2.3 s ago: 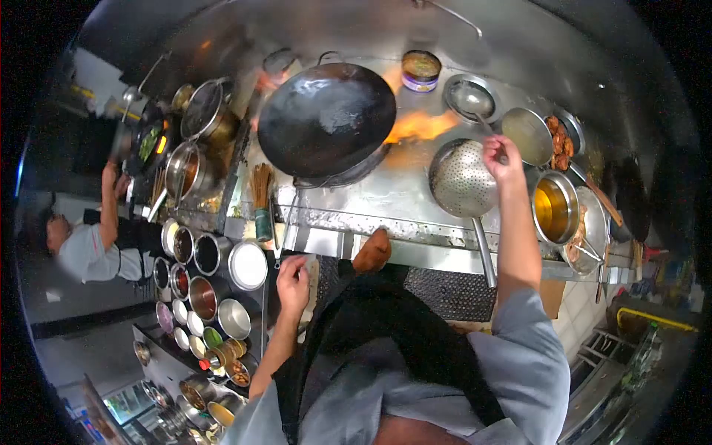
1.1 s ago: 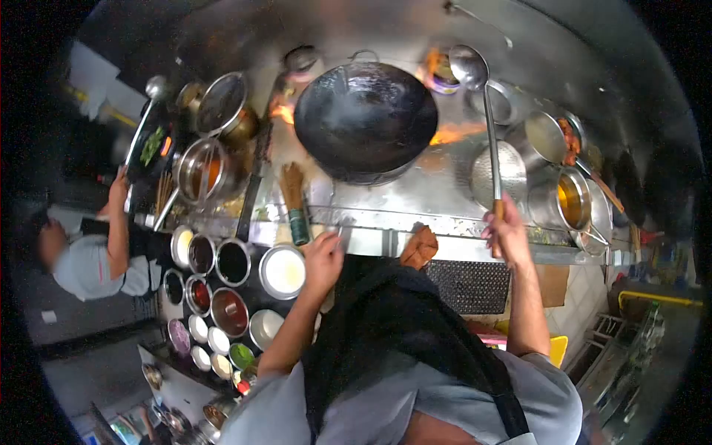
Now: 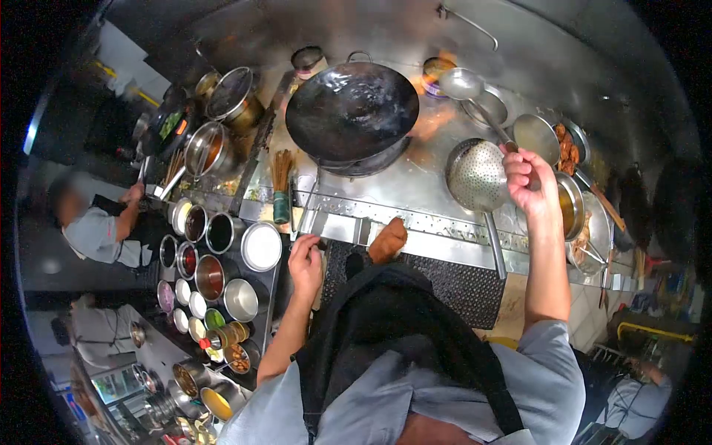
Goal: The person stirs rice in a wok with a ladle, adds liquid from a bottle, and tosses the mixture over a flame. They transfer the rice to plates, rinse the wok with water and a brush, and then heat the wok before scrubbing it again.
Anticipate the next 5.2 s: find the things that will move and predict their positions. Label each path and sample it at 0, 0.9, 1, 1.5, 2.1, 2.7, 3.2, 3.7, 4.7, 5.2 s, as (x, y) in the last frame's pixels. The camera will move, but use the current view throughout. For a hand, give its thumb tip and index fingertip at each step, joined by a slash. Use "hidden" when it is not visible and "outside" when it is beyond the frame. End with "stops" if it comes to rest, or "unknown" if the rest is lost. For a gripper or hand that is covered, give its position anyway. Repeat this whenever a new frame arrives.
long steel ladle with wooden grip: (493, 125) (542, 184) (561, 202) (561, 209) (556, 219) stops
bamboo wok brush with green handle: (281, 186) (281, 186) (281, 186) (282, 183) (257, 6) (326, 18) (340, 114) (336, 136) (311, 136) (295, 135)
left hand: (314, 248)/(316, 240) (305, 246)/(309, 240) (306, 239)/(310, 234) (285, 209)/(273, 197) (265, 21)/(247, 10) (340, 45)/(327, 32) (313, 123)/(324, 106) (321, 144)/(331, 125) (290, 146)/(307, 132) (279, 144)/(294, 129)
right hand: (521, 151)/(508, 149) (503, 259)/(515, 249) (515, 260)/(525, 255) (519, 239)/(534, 230) (323, 167)/(325, 165) (327, 168)/(329, 167) (332, 168)/(333, 168) (333, 169)/(336, 168) (336, 170)/(346, 160) (336, 169)/(349, 160)

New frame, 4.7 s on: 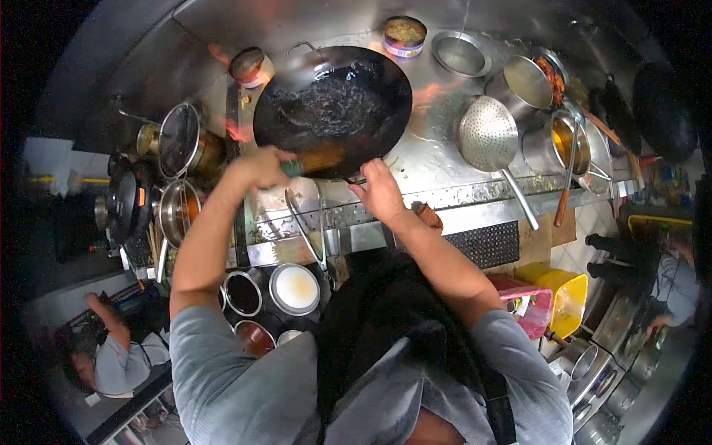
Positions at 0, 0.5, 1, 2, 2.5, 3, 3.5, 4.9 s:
large black wok: (333, 111) (332, 110) (331, 110) (346, 134) (363, 98) (337, 126) (329, 111) (329, 111)
long steel ladle with wooden grip: (571, 162) (571, 162) (571, 162) (571, 162) (571, 162) (571, 162) (571, 162) (468, 69)
bamboo wok brush with green handle: (311, 161) (294, 166) (306, 159) (244, 190) (281, 207) stops
left hand: (292, 183)/(301, 155) (275, 185)/(284, 158) (288, 178)/(291, 158) (256, 230)/(235, 215) (290, 234)/(275, 219) (302, 248)/(300, 238) (323, 268)/(323, 260) (416, 365)/(409, 359)
right hand: (355, 187)/(364, 174) (353, 186)/(366, 172) (348, 185)/(354, 175) (360, 221)/(381, 222) (379, 175)/(393, 183) (336, 208)/(350, 205) (427, 186)/(430, 170) (497, 92)/(492, 82)

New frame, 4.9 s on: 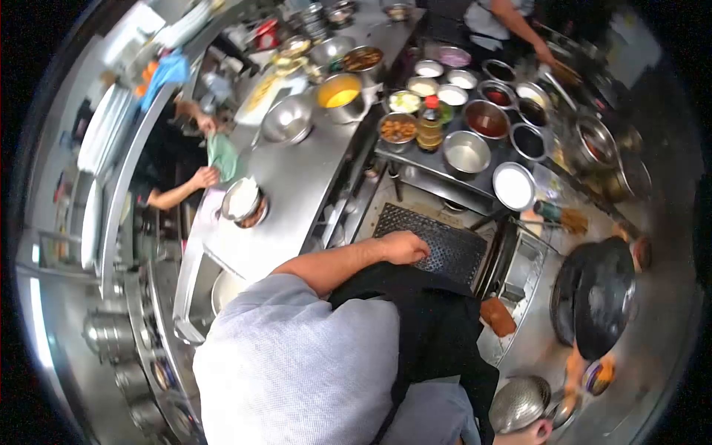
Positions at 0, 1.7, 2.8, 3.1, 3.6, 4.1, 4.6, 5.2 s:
long steel ladle with wooden grip: (560, 414) (571, 418) (571, 428) (594, 384) (581, 385) (553, 432) (554, 424) (582, 429)
left hand: (422, 257)/(427, 253) (301, 187)/(304, 193) (551, 274)/(556, 272) (576, 297)/(585, 298) (551, 270)/(557, 274) (455, 215)/(457, 214) (403, 214)/(401, 213) (436, 224)/(433, 224)
right hand: (539, 428)/(547, 427) (545, 413)/(548, 413) (562, 441)/(565, 430) (572, 415)/(576, 395) (557, 390)/(559, 392) (529, 424)/(530, 423) (546, 431)/(544, 433) outside

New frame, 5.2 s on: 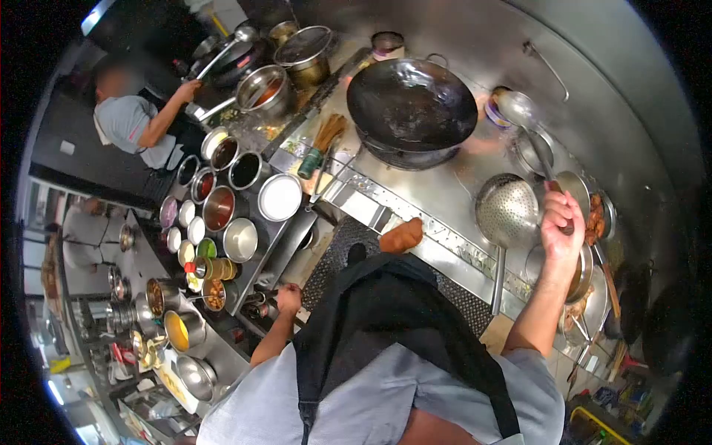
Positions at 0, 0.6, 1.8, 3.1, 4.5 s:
long steel ladle with wooden grip: (538, 156) (497, 165) (544, 173) (549, 183) hidden
left hand: (297, 287)/(298, 287) (294, 309)/(295, 313) (293, 301)/(293, 302) (301, 308)/(302, 310) (281, 346)/(291, 350)
right hand: (569, 194)/(563, 195) (505, 214)/(503, 197) (550, 183)/(549, 185) (522, 247)/(537, 225) (363, 288)/(364, 280)

